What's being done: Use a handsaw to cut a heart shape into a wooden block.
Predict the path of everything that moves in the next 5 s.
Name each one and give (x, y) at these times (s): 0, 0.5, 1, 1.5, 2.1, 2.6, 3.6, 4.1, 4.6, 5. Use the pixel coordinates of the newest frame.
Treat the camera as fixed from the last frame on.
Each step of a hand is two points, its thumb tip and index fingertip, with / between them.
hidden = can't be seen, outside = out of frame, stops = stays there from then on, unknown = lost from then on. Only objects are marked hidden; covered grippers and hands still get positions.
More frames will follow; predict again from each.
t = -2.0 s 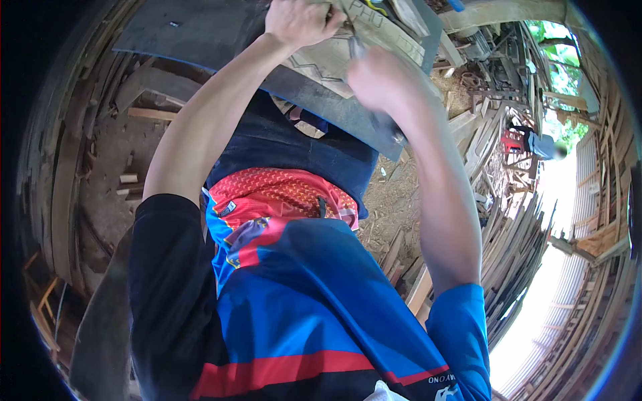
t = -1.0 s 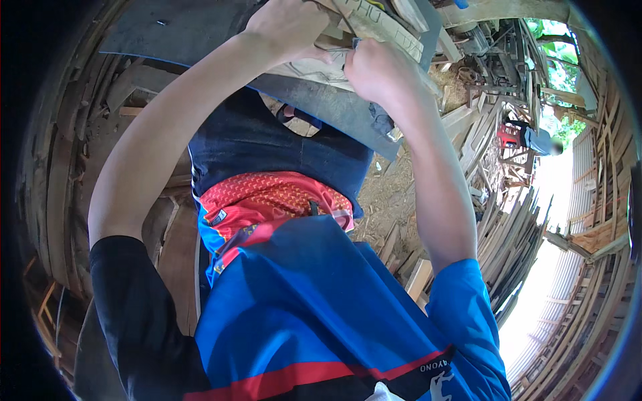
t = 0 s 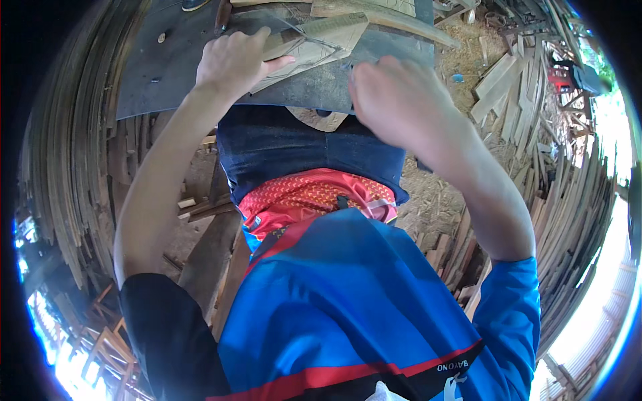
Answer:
wooden block with drawn outline: (306, 48) (300, 45) (301, 45) (306, 43) (296, 43) (321, 63) (306, 44) (317, 45) (335, 47) (339, 48)
saw blade with cloth-wrapped handle: (339, 58) (343, 65) (395, 49) (322, 54) (299, 32) (346, 65) (329, 41) (369, 61) (354, 53) (368, 56)
left hand: (293, 60)/(257, 42) (286, 64)/(251, 50) (288, 64)/(260, 44) (297, 58)/(260, 47) (292, 50)/(259, 46) (327, 73)/(298, 49) (318, 50)/(272, 44) (311, 39)/(269, 30) (324, 50)/(286, 41) (334, 44)/(312, 37)
right hand: (357, 83)/(376, 92) (371, 89)/(381, 95) (416, 85)/(434, 109) (342, 75)/(364, 81) (327, 64)/(342, 63) (363, 83)/(380, 88) (337, 59)/(355, 65) (382, 90)/(393, 93) (356, 78)/(378, 84) (364, 79)/(385, 93)

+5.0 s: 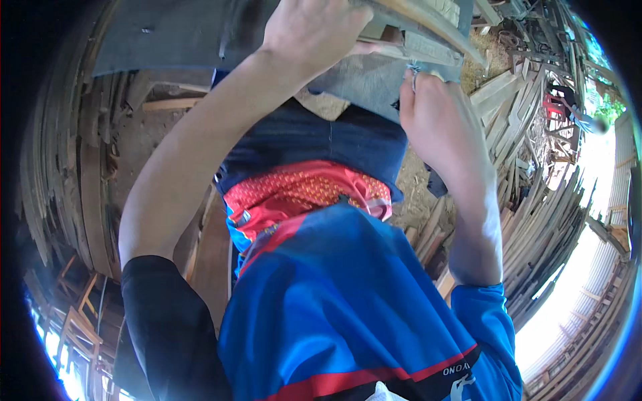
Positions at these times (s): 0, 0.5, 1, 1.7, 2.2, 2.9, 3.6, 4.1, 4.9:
wooden block with drawn outline: (386, 42) (341, 4) outside (315, 2) outside (365, 0) outside outside outside
saw blade with cloth-wrapped handle: (412, 60) (381, 17) (345, 5) outside (377, 1) (382, 27) (373, 43) (383, 12) (368, 51)
left hand: (384, 37)/(358, 21) outside outside outside outside outside outside outside outside
right hand: (403, 84)/(417, 103) (377, 50)/(378, 66) (351, 39)/(361, 56) (381, 16)/(385, 31) (381, 19)/(380, 33) (384, 47)/(372, 62) (371, 73)/(370, 87) (374, 29)/(373, 39) (364, 80)/(360, 92)

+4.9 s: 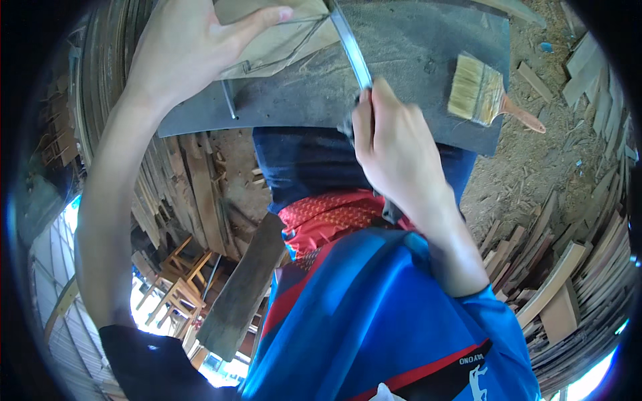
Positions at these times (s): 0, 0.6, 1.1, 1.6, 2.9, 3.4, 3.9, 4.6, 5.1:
saw blade with cloth-wrapped handle: (357, 62) (344, 41) (349, 13) (367, 53) (374, 66) (351, 16) (358, 37) (357, 30) (368, 4)
left hand: (277, 11)/outside (274, 5)/outside outside outside outside outside unknown
right hand: (359, 105)/(369, 114) (345, 78)/(357, 84) (348, 35)/(360, 52) (371, 88)/(379, 102) (371, 82)/(377, 100) (351, 40)/(363, 54) (362, 52)/(368, 71) (367, 59)/(370, 74) (369, 34)/(382, 57)

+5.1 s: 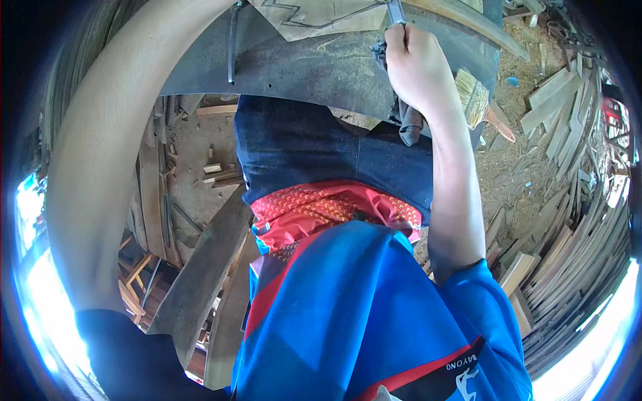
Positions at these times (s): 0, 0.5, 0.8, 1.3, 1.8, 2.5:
wooden block with drawn outline: (313, 14) (319, 25) (330, 23) (308, 24) (314, 20) (324, 14)
saw blade with cloth-wrapped handle: (396, 12) (392, 24) (404, 21) (379, 43) (380, 25) (387, 32)
right hand: (390, 35)/(390, 58) (390, 35)/(390, 53) (394, 34)/(395, 56) (388, 67)/(384, 83) (395, 38)/(390, 61) (383, 59)/(380, 76)

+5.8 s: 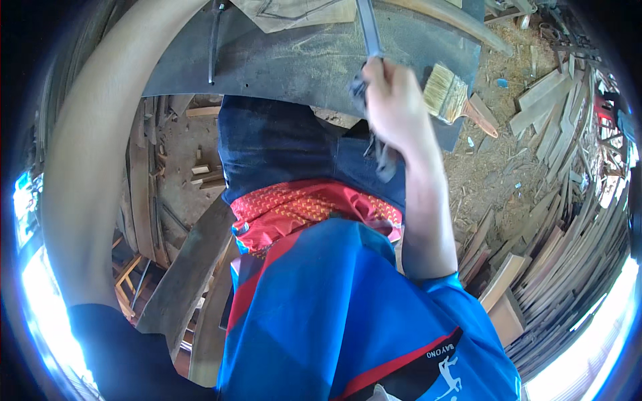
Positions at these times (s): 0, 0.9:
wooden block with drawn outline: (296, 12) outside
saw blade with cloth-wrapped handle: (371, 38) (507, 94)
right hand: (367, 44)/(368, 72) (499, 141)/(487, 153)

